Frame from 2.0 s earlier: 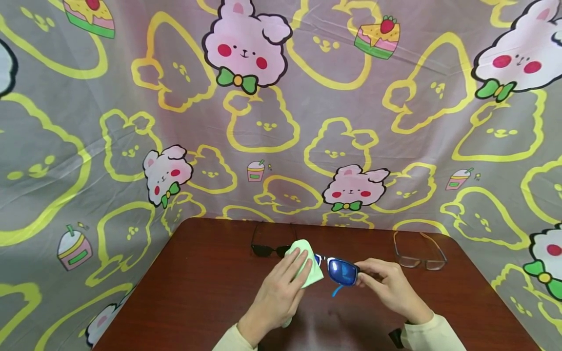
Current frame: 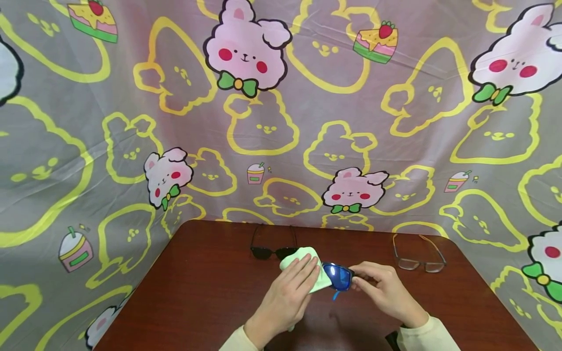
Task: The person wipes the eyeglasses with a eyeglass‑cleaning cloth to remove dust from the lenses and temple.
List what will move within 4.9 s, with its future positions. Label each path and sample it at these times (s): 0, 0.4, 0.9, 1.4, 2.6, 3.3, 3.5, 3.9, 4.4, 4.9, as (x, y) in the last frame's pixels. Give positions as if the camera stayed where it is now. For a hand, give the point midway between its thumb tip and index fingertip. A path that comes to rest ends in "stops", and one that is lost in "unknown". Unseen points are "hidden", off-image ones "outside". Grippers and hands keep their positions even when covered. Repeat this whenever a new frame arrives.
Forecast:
blue-framed sunglasses: (329, 273) (332, 274) (333, 276) (334, 276) (339, 277) stops
left hand: (316, 280) (319, 283) (323, 287) (325, 289) (331, 291) stops

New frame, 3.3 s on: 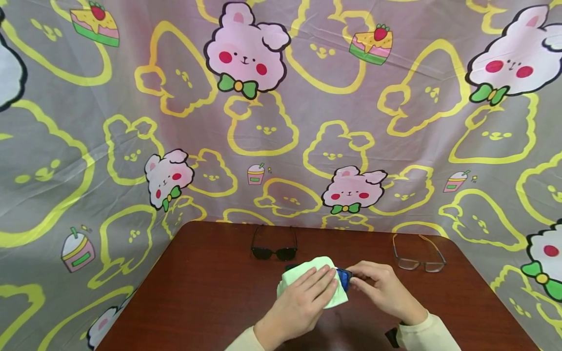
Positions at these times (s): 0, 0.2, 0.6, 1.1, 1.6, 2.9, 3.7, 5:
blue-framed sunglasses: (341, 277) (340, 276) (340, 275) (340, 274) (341, 274) (345, 275) (326, 271) (323, 273)
light green cleaning cloth: (316, 278) (317, 277) (317, 277) (318, 276) (315, 278) (318, 277) (299, 296) (282, 290)
left hand: (333, 293) (333, 291) (333, 289) (334, 289) (335, 289) (335, 291) (307, 262) (289, 261)

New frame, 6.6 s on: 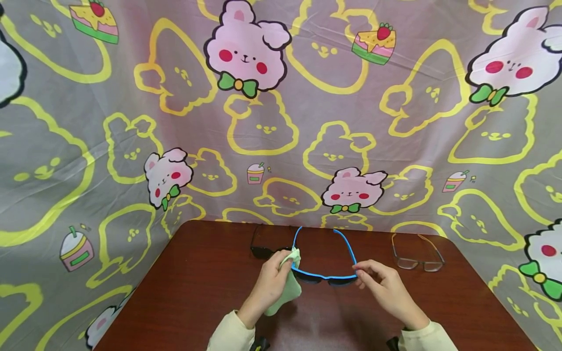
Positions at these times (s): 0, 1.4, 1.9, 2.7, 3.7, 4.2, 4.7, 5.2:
blue-framed sunglasses: (324, 273) (329, 274) (328, 279) (329, 279) (328, 281) (326, 284) (324, 286) (324, 290)
left hand: (295, 260) (298, 258) (290, 262) (288, 278) (297, 272) (296, 268) stops
right hand: (356, 272) (359, 271) (358, 275) (360, 274) (358, 276) (356, 278) (353, 280) (352, 284)

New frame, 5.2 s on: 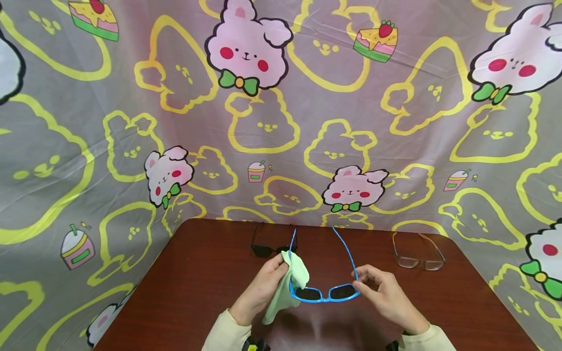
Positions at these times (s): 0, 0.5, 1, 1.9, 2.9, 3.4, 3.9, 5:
light green cleaning cloth: (287, 286) (286, 280) (285, 279) (285, 278) (284, 276) (284, 274) (283, 273) (272, 261)
left hand: (294, 264) (292, 262) (292, 261) (290, 260) (290, 257) (290, 253) (290, 255) (273, 241)
right hand: (353, 282) (352, 284) (353, 285) (352, 288) (351, 293) (350, 293) (350, 295) (355, 291)

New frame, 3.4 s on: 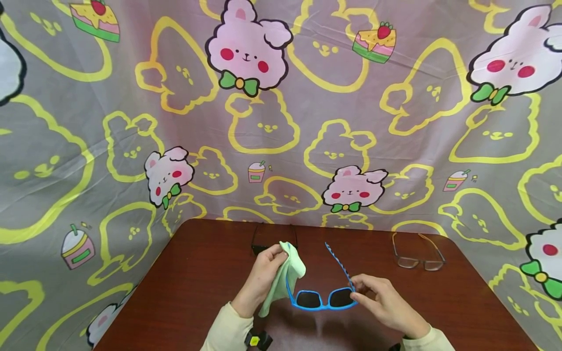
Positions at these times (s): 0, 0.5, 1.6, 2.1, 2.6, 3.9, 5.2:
blue-framed sunglasses: (324, 294) (324, 295) (326, 292) (328, 282) (330, 275) (327, 274) (328, 267)
light green cleaning cloth: (284, 274) (283, 273) (272, 261) (274, 267) (277, 269) (285, 288) (297, 286)
left hand: (290, 253) (290, 255) (273, 241) (275, 244) (280, 253) (293, 260) (301, 271)
right hand: (350, 293) (350, 295) (354, 291) (357, 283) (359, 278) (354, 277) (358, 274)

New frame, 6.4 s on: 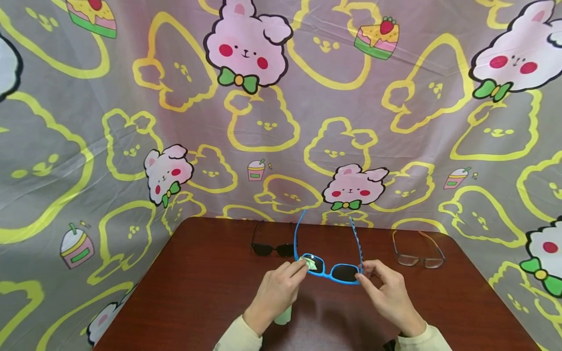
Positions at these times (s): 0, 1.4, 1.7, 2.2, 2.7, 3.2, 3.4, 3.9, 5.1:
light green cleaning cloth: (297, 282) (297, 292) (296, 296) (298, 303) (298, 306) (297, 308) (296, 309) (295, 312) (298, 306)
left hand: (304, 271) (305, 270) (306, 270) (308, 273) (310, 274) (311, 277) (312, 277) (312, 280) (314, 275)

